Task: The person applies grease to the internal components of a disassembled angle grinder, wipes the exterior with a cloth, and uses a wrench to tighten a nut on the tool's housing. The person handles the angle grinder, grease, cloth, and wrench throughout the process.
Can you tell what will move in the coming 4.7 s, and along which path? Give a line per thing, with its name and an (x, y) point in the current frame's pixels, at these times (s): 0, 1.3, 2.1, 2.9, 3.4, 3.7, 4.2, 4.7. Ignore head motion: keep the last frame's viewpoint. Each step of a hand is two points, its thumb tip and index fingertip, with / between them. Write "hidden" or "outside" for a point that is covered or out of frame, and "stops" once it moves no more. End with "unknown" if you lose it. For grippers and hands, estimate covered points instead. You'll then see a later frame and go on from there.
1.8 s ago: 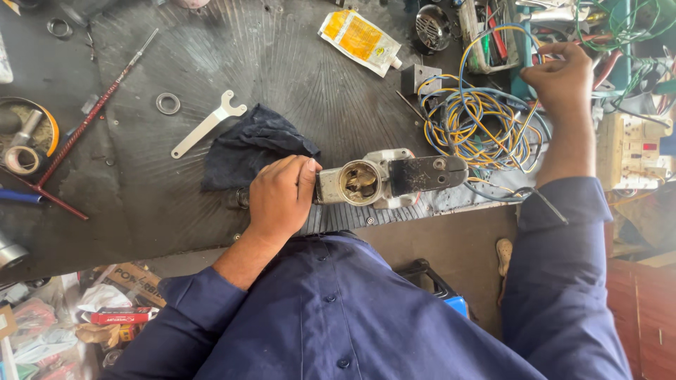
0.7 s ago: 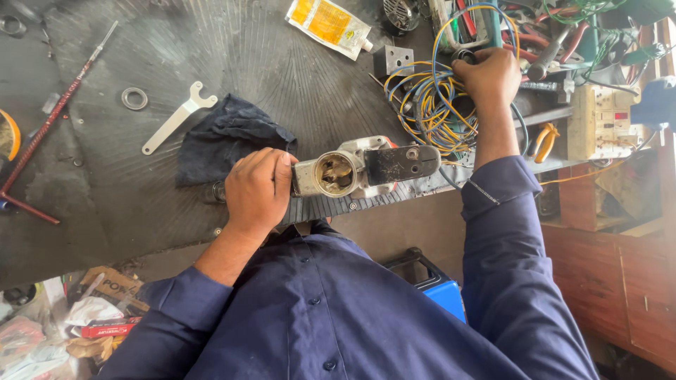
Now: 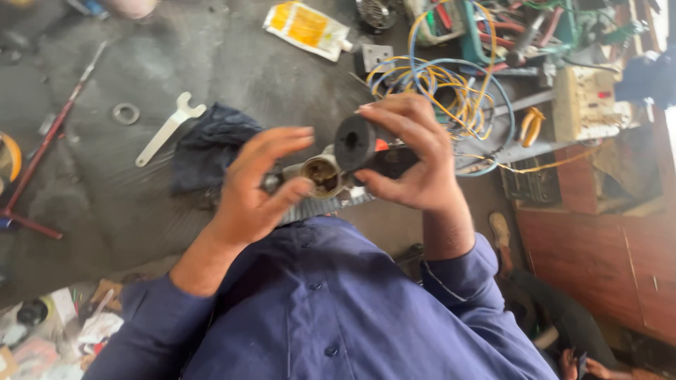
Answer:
grey, black and red power tool: (327, 175) (345, 164) (348, 163) (344, 161) (342, 158) (343, 161) stops
round black cap: (355, 141) (311, 178) (309, 177) (313, 175) (311, 172) (315, 176) (320, 181) (321, 176)
left hand: (310, 184)/(305, 142) (317, 204)/(309, 157) (323, 197)/(296, 157) (314, 203)/(312, 152) (325, 194)/(295, 154) (320, 206)/(309, 153) (317, 202)/(333, 150) (326, 200)/(324, 148)
right hand: (360, 173)/(367, 109) (359, 129)/(347, 103) (360, 127)/(347, 105) (363, 126)/(347, 102) (362, 119)/(347, 97) (362, 126)/(349, 103) (363, 130)/(350, 108) (365, 127)/(351, 108)

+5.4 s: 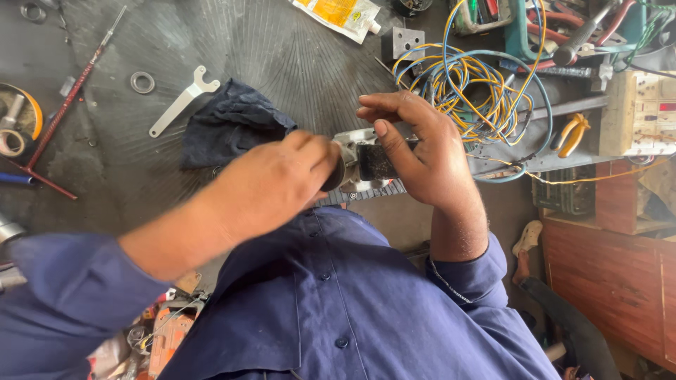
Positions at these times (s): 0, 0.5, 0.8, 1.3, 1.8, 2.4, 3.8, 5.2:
grey, black and red power tool: (351, 160) (353, 160) (355, 159) (351, 162) (352, 162) (354, 171) (351, 164) (342, 138)
round black cap: (328, 171) (323, 168) (320, 167) (321, 171) (322, 173) (307, 166) (319, 160) (332, 130)
flat silver pin wrench: (182, 101) (182, 101) (182, 101) (182, 101) (182, 101) (182, 101) (182, 101) (316, 179)
left hand: (326, 202)/(331, 148) (307, 192)/(336, 152) (318, 199)/(315, 150) (311, 195)/(325, 140) (315, 192)/(331, 149) (317, 193)/(293, 151) (325, 189)/(307, 136) (316, 182)/(331, 189)
right hand: (379, 124)/(365, 100) (372, 124)/(361, 100) (369, 122)/(358, 97) (369, 126)/(356, 104) (363, 128)/(350, 114) (360, 143)/(342, 132) (365, 132)/(347, 122) (411, 55)/(392, 48)

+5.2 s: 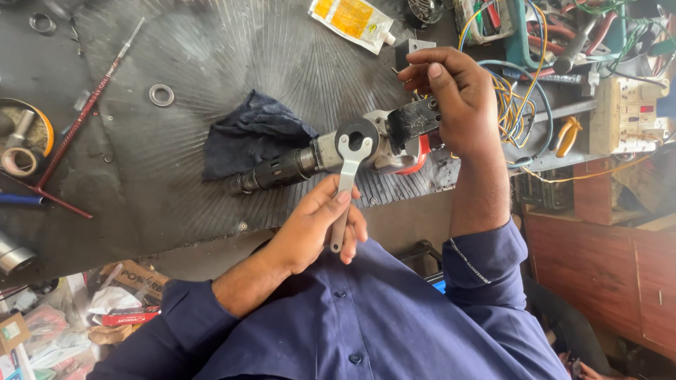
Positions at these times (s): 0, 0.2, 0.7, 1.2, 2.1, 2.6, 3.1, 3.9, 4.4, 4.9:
grey, black and red power tool: (364, 146) (365, 145) (369, 148) (388, 158) (369, 145) (370, 151) (366, 156) (365, 149) (366, 154) (352, 161)
round black cap: (356, 138) (356, 139) (350, 147) (349, 146) (348, 143) (346, 153) (342, 159) (345, 145) (342, 155) (359, 165)
flat silver pin wrench: (345, 187) (348, 186) (313, 158) (314, 163) (318, 174) (312, 177) (318, 117) (303, 175) (309, 115) (394, 170)
left hand: (342, 189)/(356, 196) (344, 187)/(357, 194) (301, 171)/(290, 186) (445, 92)/(440, 28) (301, 186)/(311, 175) (294, 209)/(295, 180) (298, 80)/(293, 49) (279, 205)/(285, 203) (278, 79)/(271, 50) (480, 177)/(464, 164)
right hand: (434, 65)/(414, 59) (434, 67)/(413, 60) (428, 80)/(406, 71) (463, 92)/(441, 90) (396, 148)/(420, 106) (431, 158)/(421, 128) (406, 175)/(420, 134) (405, 132)/(428, 117) (406, 150)/(425, 128) (409, 148)/(417, 140)

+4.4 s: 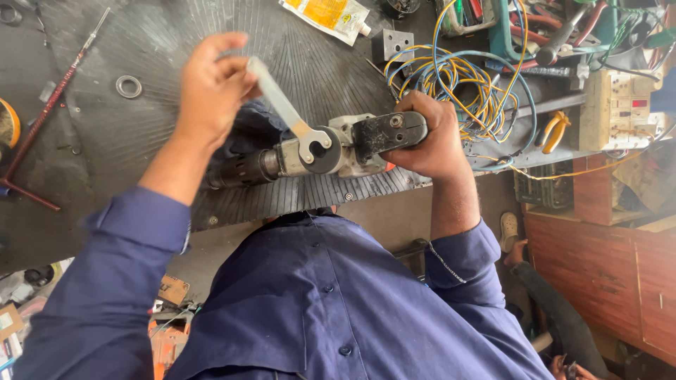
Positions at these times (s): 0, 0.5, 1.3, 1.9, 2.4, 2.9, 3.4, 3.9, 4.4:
grey, black and red power tool: (340, 149) (328, 156) (338, 141) (340, 133) (341, 127) (346, 150) (359, 174) (355, 175) (361, 177)
round black cap: (320, 150) (319, 158) (317, 138) (317, 132) (324, 117) (328, 152) hidden hidden hidden
flat silver pin wrench: (285, 109) (346, 165) (323, 177) (316, 165) (297, 137) (210, 108) stops
left hand: (252, 72)/(244, 42) (443, 172)/(427, 158) (353, 244)/(339, 239) (349, 230)/(329, 228) (344, 200)/(326, 198) (293, 124)/(281, 115) (385, 190)/(376, 140) (372, 203)/(367, 155) (368, 206)/(359, 160)
right hand: (382, 145)/(400, 122) (386, 143)/(394, 134) (383, 124)/(408, 115) (374, 114)/(405, 82) (382, 92)/(408, 67) (391, 117)/(419, 113) (384, 148)/(406, 151) (370, 164)/(389, 165) (433, 51)/(430, 44)

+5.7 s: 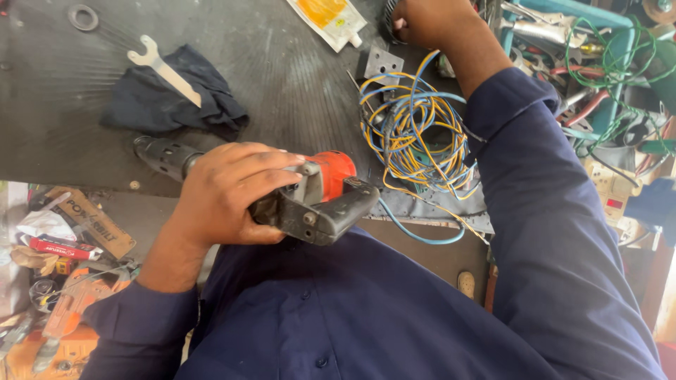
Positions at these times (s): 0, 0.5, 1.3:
grey, black and red power tool: (290, 190) (274, 183) (270, 185)
left hand: (283, 225)/(291, 176) (285, 204)/(270, 152) (287, 152)/(291, 140)
right hand: (404, 32)/(401, 26) (353, 140)/(349, 134) (298, 166)/(304, 155)

